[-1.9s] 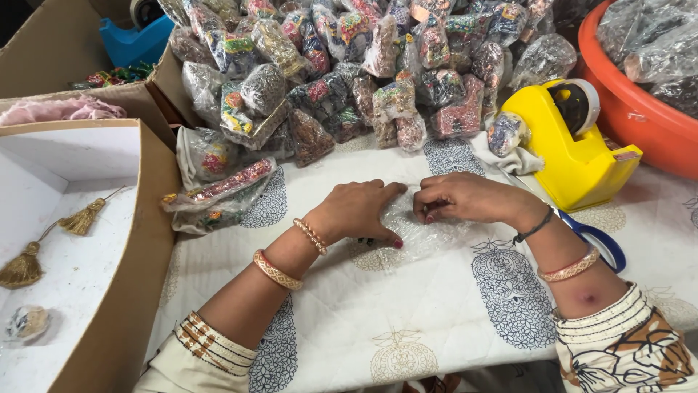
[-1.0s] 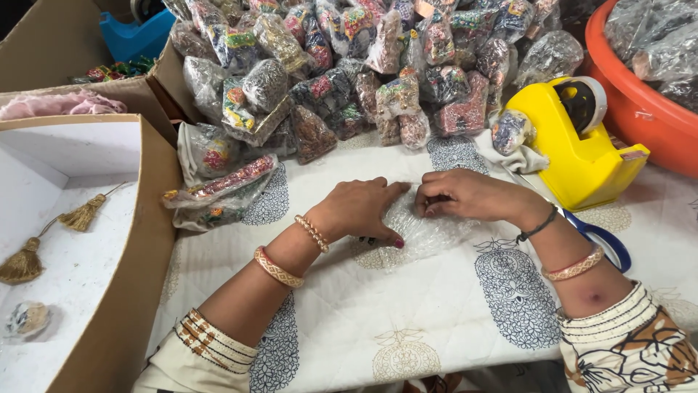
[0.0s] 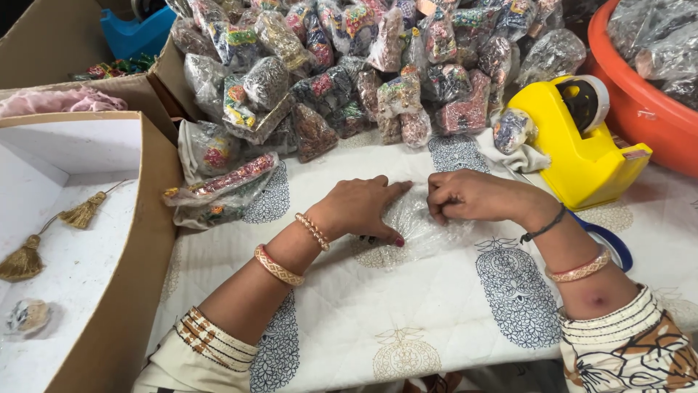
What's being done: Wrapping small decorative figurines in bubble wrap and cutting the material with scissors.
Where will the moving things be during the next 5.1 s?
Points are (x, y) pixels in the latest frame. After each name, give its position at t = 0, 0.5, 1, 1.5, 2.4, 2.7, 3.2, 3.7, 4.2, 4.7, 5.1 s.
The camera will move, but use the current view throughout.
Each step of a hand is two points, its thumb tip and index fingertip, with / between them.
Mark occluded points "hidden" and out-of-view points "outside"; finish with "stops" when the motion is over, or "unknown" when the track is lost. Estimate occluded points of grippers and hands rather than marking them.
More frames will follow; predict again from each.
clear bubble wrap sheet: (425, 225) (426, 226) (427, 226) (426, 227) (433, 221) (436, 219) (435, 219) (435, 217) (427, 224) (437, 212) (440, 210)
small green elephant figurine: (371, 238) (371, 238) (371, 238) (371, 238) (371, 238) (371, 238) (371, 238) (371, 238) (371, 238) (411, 213) (404, 217)
left hand: (400, 251)/(407, 185) (402, 249)/(408, 184) (401, 252)/(409, 185) (402, 251)/(409, 186) (402, 252)/(410, 187) (402, 253)/(409, 187) (403, 252)/(410, 187) (402, 249)/(408, 184) (386, 250)/(406, 186) (429, 198)/(422, 189) (424, 222)/(415, 209)
right hand: (442, 217)/(443, 221) (436, 221)/(433, 225) (444, 212)/(435, 210) (435, 221)/(432, 221) (456, 189)/(458, 183) (461, 162)/(465, 160) (470, 163)/(469, 151) (482, 171)/(480, 158) (458, 193)/(449, 175) (456, 190)/(446, 177) (469, 174)/(464, 158)

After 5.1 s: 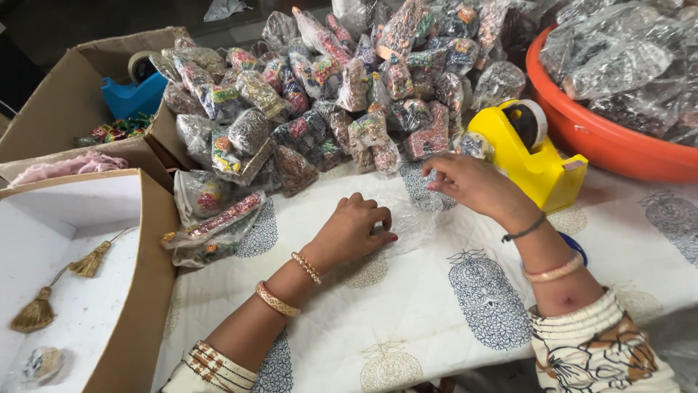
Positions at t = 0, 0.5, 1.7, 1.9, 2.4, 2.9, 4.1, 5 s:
clear bubble wrap sheet: (409, 227) (403, 233) (411, 226) (408, 228) (408, 221) (394, 211) (382, 211) (380, 209)
blue-handled scissors: (545, 231) (526, 227) (548, 303) (545, 305) (540, 281) (515, 270) (470, 253) (463, 242)
left hand: (396, 239)/(386, 228) (418, 242)/(433, 235) (437, 201)/(441, 200) (435, 204)/(443, 213) (430, 199)/(439, 198) (416, 205)/(440, 183) (407, 203)/(429, 172) (405, 195)/(428, 154)
right hand: (432, 191)/(426, 177) (538, 271)/(540, 249) (556, 357)/(545, 294) (565, 343)/(539, 303) (543, 312)/(534, 282) (508, 289)/(501, 278) (469, 268)/(466, 274) (462, 259)/(457, 262)

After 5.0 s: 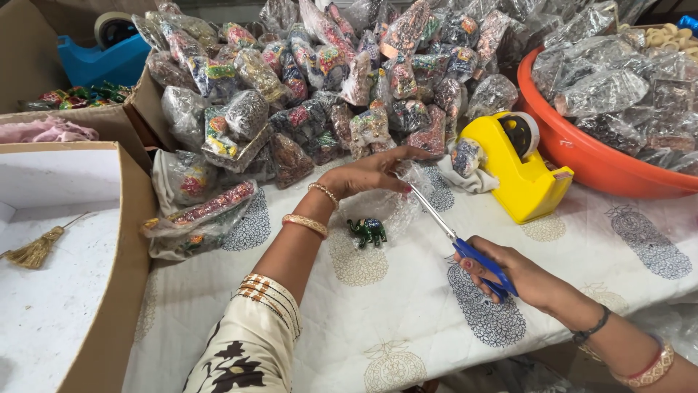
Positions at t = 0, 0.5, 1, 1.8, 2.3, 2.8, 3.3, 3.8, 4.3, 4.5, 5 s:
clear bubble wrap sheet: (384, 207) (383, 209) (384, 211) (382, 211) (381, 212) (373, 211) (369, 216) (370, 218) (365, 222) (352, 217) (370, 236)
blue-handled scissors: (460, 245) (459, 241) (458, 237) (456, 233) (458, 227) (492, 220) (500, 232) stops
small clear plastic scrap: hidden hidden hidden hidden hidden hidden hidden (427, 173) (637, 294) (641, 355) hidden
left hand: (411, 195)/(435, 156) (409, 200)/(434, 156) (401, 198)/(421, 154) (403, 201)/(425, 158) (403, 202)/(421, 164) (390, 176)/(404, 156) (381, 205)/(387, 199) (376, 230)/(396, 197) (384, 219)/(399, 191) (373, 215)/(383, 189) (373, 244)/(382, 221)
right hand: (463, 260)/(454, 263) (464, 258)/(452, 261) (463, 253)/(456, 258) (466, 249)/(454, 249) (471, 242)/(460, 248) (496, 240)/(510, 216) (419, 179)/(417, 164) (429, 183)/(430, 168) (633, 301)/(638, 297) (619, 339)/(628, 337) outside

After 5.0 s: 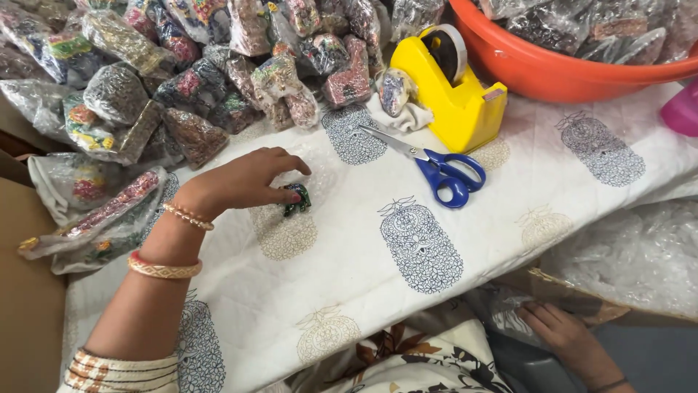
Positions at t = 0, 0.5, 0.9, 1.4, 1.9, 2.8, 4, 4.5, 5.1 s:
clear bubble wrap sheet: (297, 191) (301, 191) (297, 187) (295, 177) (289, 183) (296, 178) stops
small green elephant figurine: (294, 199) (294, 199) (294, 199) (294, 199) (293, 193) (309, 162) (300, 162) stops
left hand: (299, 199)/(308, 173) (303, 197)/(311, 173) (279, 174)/(290, 163) (283, 185)/(292, 162) (283, 188)/(291, 154) (273, 159)/(267, 146) (275, 152)/(262, 126) (276, 141)/(266, 121) (277, 142)/(268, 122)
right hand: (541, 330)/(517, 307) (526, 321)/(509, 305) (527, 329)/(510, 317) (495, 323)/(481, 310) (299, 208)/(283, 166) (314, 178)/(297, 148) (306, 174)/(294, 150) (305, 174)/(302, 135) (318, 170)/(298, 135)

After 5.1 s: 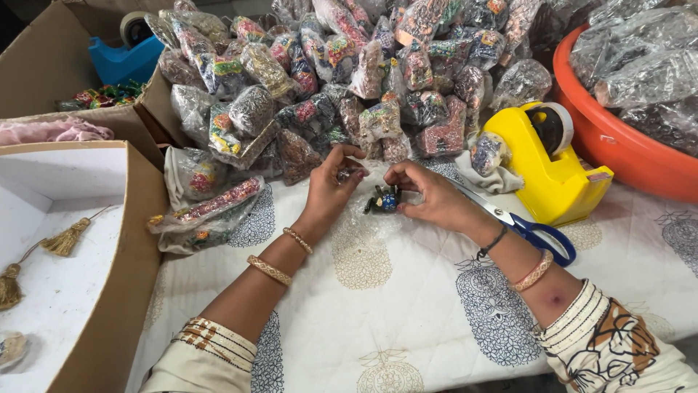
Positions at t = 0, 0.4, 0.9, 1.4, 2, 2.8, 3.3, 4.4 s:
clear bubble wrap sheet: (371, 211) (376, 207) (379, 216) (390, 217) (396, 210) (388, 206) (385, 206) (372, 214)
left hand: (364, 177)/(362, 158) (374, 186)/(380, 172) (381, 190)/(387, 180) (384, 208)/(392, 202) (391, 214)/(400, 200) (388, 211)/(392, 183) (387, 210)/(392, 168) (359, 209)/(369, 194)
right hand: (398, 211)/(387, 176) (395, 208)/(392, 155) (402, 209)/(395, 189) (411, 214)/(414, 196) (421, 214)/(420, 203) (405, 212)/(401, 203) (394, 199)/(392, 187) (394, 225)/(391, 198)

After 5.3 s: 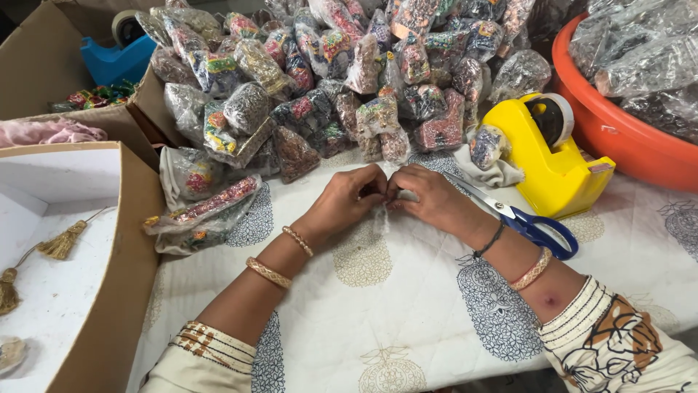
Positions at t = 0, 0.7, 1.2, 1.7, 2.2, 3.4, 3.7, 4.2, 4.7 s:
clear bubble wrap sheet: (380, 213) (381, 215) (383, 202) (376, 197) (380, 197) (383, 193) (386, 194) (381, 199) (383, 199)
left hand: (385, 202)/(382, 191) (375, 218)/(380, 210) (383, 213)/(380, 172) (385, 214)/(381, 172) (383, 207)/(391, 172) (393, 214)/(392, 155) (390, 210)/(389, 171) (387, 206)/(385, 185) (385, 207)/(384, 189)
right hand: (391, 209)/(395, 193) (394, 206)/(392, 197) (400, 214)/(390, 198) (390, 231)/(388, 199) (391, 205)/(393, 197) (392, 198)/(386, 169) (396, 195)/(394, 182) (398, 193)/(393, 183) (395, 200)/(392, 184)

